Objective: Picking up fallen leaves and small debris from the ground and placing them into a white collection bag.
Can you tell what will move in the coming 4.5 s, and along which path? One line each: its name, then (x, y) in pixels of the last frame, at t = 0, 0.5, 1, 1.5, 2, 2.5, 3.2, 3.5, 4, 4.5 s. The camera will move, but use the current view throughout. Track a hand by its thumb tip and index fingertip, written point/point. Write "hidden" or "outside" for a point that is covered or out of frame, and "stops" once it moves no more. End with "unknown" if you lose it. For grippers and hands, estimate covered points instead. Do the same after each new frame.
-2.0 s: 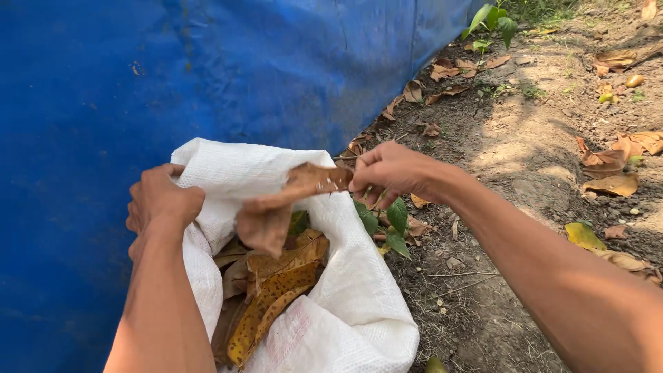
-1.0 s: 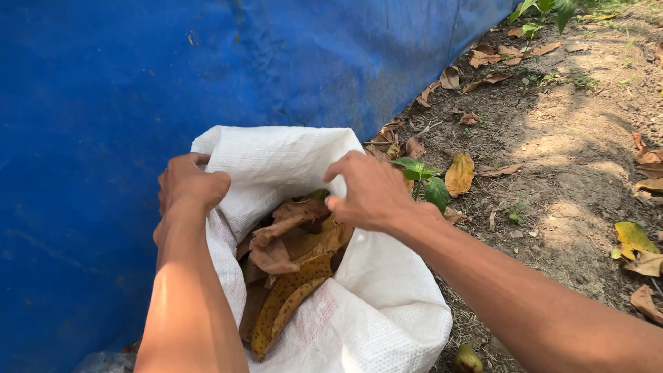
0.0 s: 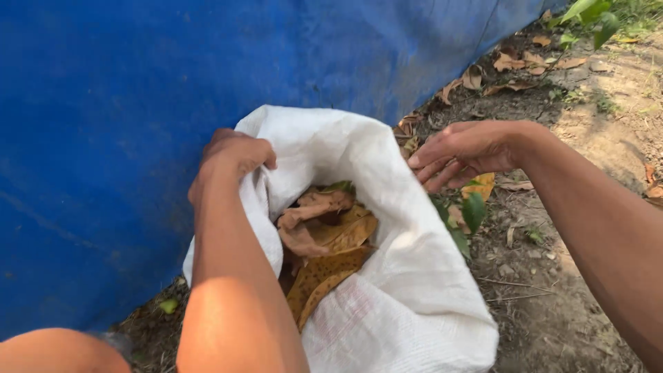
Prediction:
white woven sack: (342, 243) (318, 234) (334, 240) (328, 245) (347, 255) (347, 241) (310, 262) (317, 270) (327, 263) (325, 260)
narrow tan dry leaf: (485, 216) (485, 216) (485, 216) (485, 216) (485, 216) (485, 216) (485, 216) (460, 207) (444, 212) (443, 202)
left hand: (272, 161)/(247, 148) (287, 172)/(252, 153) (285, 190)/(243, 159) (289, 188)/(236, 148) (228, 244)/(126, 238) (160, 216)/(110, 214) (209, 230)/(145, 223) (160, 247)/(149, 237) (192, 227)/(149, 205) (213, 214)/(165, 202)
right hand: (415, 158)/(418, 162) (515, 168)/(507, 175) (468, 187)/(458, 186) (418, 203)/(417, 156) (451, 199)/(443, 182) (457, 177)/(440, 161) (464, 167)/(452, 166) (449, 239)/(435, 224) (435, 219)/(434, 203) (440, 205)/(450, 219)

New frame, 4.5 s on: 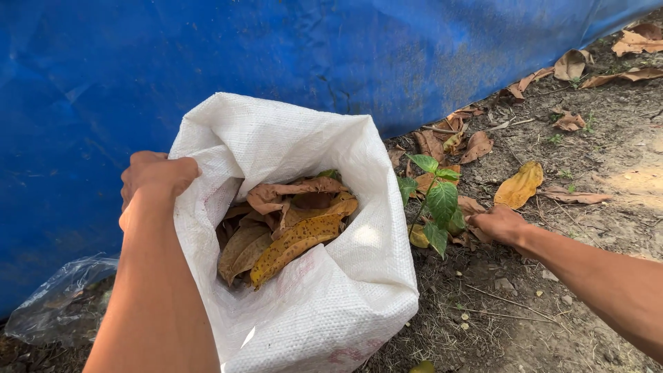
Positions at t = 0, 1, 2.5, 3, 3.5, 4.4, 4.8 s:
narrow tan dry leaf: (472, 212) (362, 67) (318, 213) stops
long golden-yellow leaf: (519, 185) (519, 185) (519, 185) (520, 181) (522, 179) (429, 75) (329, 120)
left hand: (195, 175)/(172, 163) (208, 146)/(186, 150) (198, 150)/(180, 156) (201, 155)/(179, 160) (204, 155)/(184, 161) (210, 154)/(182, 151) (211, 154)/(183, 151)
right hand: (468, 216)/(482, 233) (374, 80)/(378, 69) (399, 106)/(392, 99) (504, 197)/(508, 187) (509, 191)/(523, 190) (453, 69)/(451, 69) (339, 131)/(334, 127)

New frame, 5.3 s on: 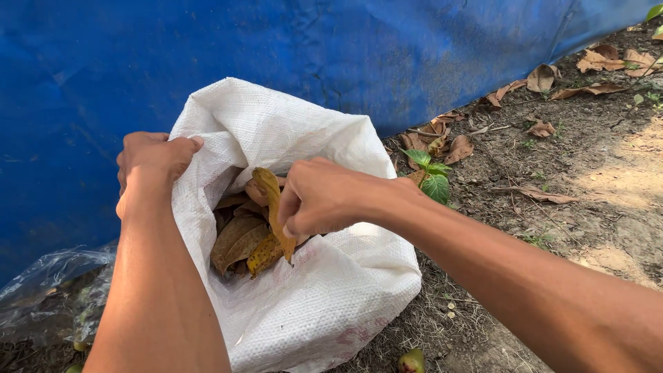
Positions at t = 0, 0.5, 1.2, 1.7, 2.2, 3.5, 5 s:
white woven sack: (293, 228) (293, 227) (300, 225) (309, 220) (301, 223) stops
long golden-yellow leaf: (276, 212) (260, 250) stops
orange speckled leaf: (415, 178) (415, 178) (415, 178) (420, 175) (451, 103) (296, 198) (296, 198)
left hand: (201, 145)/(172, 142) (201, 147)/(176, 145) (203, 148)/(168, 149) (202, 149)/(176, 152) (201, 149)/(175, 152) (208, 150)/(189, 155) (205, 162)/(198, 164)
right hand: (300, 224)/(287, 221) (327, 144)/(319, 135) (458, 174)/(452, 169) (426, 178)/(432, 175) (471, 112)/(471, 115) (568, 98)/(556, 85) unknown

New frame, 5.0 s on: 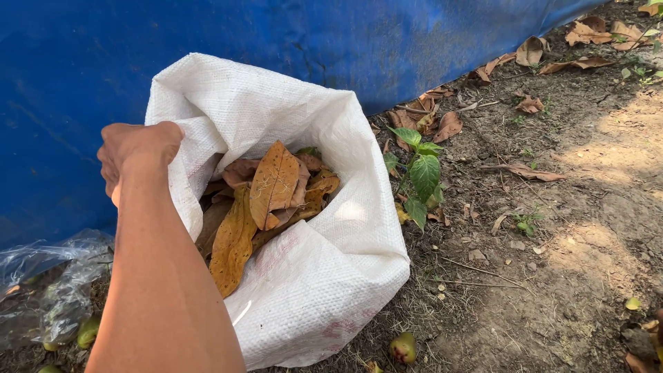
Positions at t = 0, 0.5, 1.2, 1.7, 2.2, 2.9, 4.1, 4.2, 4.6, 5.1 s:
white woven sack: (282, 210) (283, 212) (284, 211) (285, 214) (286, 213) (289, 208) (295, 206) (295, 206) (293, 205) (276, 202)
bunch of yellow-green and tan leaves: hidden hidden (531, 44) (364, 79) (317, 149) (313, 142) (317, 156) (315, 160) (309, 186) (309, 186)
left hand: (172, 147)/(164, 149) (181, 142)/(164, 146) (183, 135)/(159, 139) (180, 136)/(160, 134) (174, 127)/(153, 122) (183, 117)/(160, 112) (193, 109)/(165, 104) (191, 109)/(161, 103) (187, 114)/(160, 107) (136, 116)/(110, 106)

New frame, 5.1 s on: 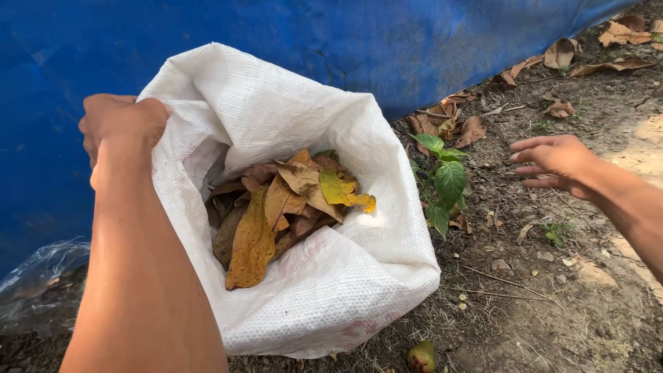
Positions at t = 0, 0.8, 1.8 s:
left hand: (165, 119)/(142, 110) (154, 127)/(131, 112) (188, 120)/(171, 113)
right hand: (523, 156)/(513, 148) (451, 213)/(455, 203) (391, 60)/(388, 51)

